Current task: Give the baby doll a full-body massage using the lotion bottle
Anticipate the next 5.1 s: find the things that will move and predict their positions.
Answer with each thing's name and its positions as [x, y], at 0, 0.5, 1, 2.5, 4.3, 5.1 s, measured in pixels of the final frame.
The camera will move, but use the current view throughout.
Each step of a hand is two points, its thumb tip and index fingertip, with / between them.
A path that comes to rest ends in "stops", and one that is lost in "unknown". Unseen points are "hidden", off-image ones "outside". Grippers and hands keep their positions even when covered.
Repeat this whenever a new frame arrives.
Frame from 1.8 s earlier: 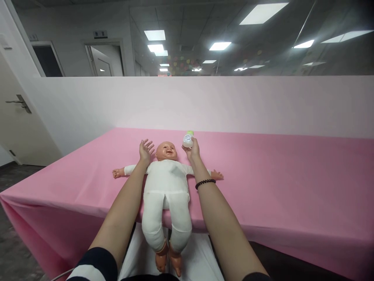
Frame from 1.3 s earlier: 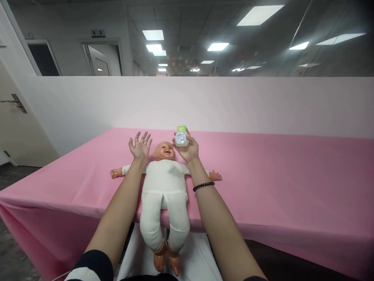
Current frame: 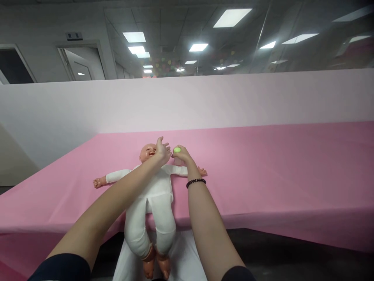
right hand: [172, 153]/[176, 150] [173, 140]/[173, 144] [172, 146]/[172, 151] [144, 142]/[147, 127] [142, 157]/[148, 135] [148, 183]/[145, 170]

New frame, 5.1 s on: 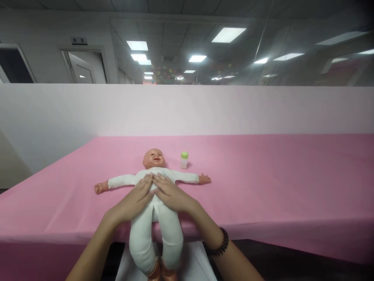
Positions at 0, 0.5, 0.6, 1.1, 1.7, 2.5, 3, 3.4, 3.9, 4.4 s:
left hand: [155, 191]/[154, 175] [146, 189]/[141, 177] [146, 190]/[142, 177] [155, 187]/[156, 174] [151, 189]/[152, 180] [152, 188]/[143, 175] [152, 191]/[156, 180] [151, 189]/[147, 177] [152, 193]/[157, 185] [151, 190]/[148, 177]
right hand: [153, 189]/[149, 175] [158, 186]/[162, 172] [158, 187]/[158, 175] [157, 187]/[150, 178] [166, 181]/[163, 183] [160, 184]/[168, 172] [159, 189]/[152, 181] [158, 187]/[160, 173] [164, 184]/[158, 185] [158, 188]/[158, 175]

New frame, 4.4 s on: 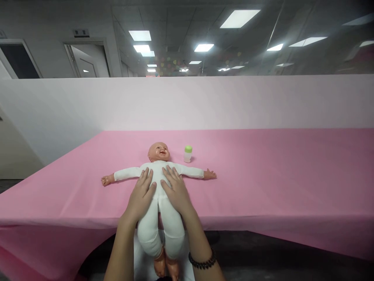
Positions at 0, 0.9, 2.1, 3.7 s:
left hand: [155, 182]/[152, 170] [158, 184]/[160, 173] [158, 186]/[158, 173] [125, 175]/[126, 173]
right hand: [162, 181]/[162, 168] [162, 181]/[158, 172] [160, 184]/[156, 174] [197, 173]/[196, 173]

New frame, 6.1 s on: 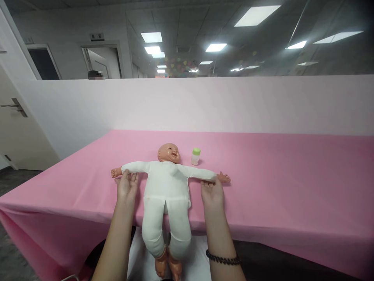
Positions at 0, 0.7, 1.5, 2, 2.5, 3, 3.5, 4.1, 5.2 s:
left hand: [129, 170]/[127, 167] [154, 171]/[150, 160] [156, 174]/[153, 164] [127, 174]/[127, 170] [141, 169]/[137, 162] [153, 178]/[161, 168] [137, 177]/[132, 172] [128, 178]/[125, 174] [139, 175]/[133, 168]
right hand: [214, 175]/[213, 173] [190, 173]/[195, 162] [183, 179]/[183, 168] [210, 177]/[209, 174] [195, 173]/[201, 163] [181, 185]/[173, 176] [196, 175]/[200, 168] [210, 176]/[210, 174] [195, 175]/[201, 166]

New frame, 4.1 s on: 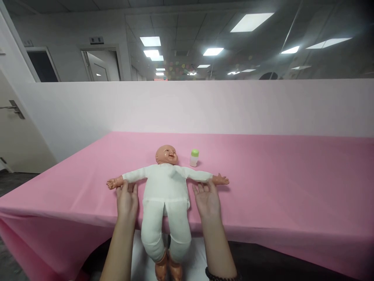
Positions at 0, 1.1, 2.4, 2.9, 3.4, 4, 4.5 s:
left hand: [126, 180]/[123, 176] [138, 177]/[132, 170] [156, 175]/[158, 166] [125, 180]/[125, 176] [125, 175]/[122, 171] [157, 179]/[159, 170] unknown
right hand: [208, 178]/[208, 176] [193, 176]/[199, 167] [182, 186]/[176, 175] [208, 178]/[214, 172] [205, 175]/[214, 167] [182, 187]/[176, 176] [211, 175]/[214, 169]

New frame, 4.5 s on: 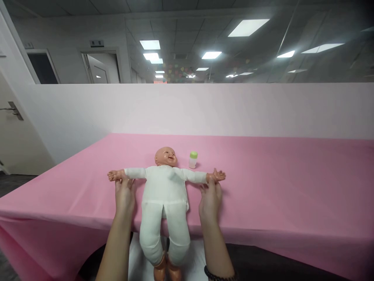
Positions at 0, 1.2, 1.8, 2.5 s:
right hand: [210, 176]/[212, 170] [176, 187]/[176, 177] [217, 179]/[216, 177] [187, 179]/[190, 171]

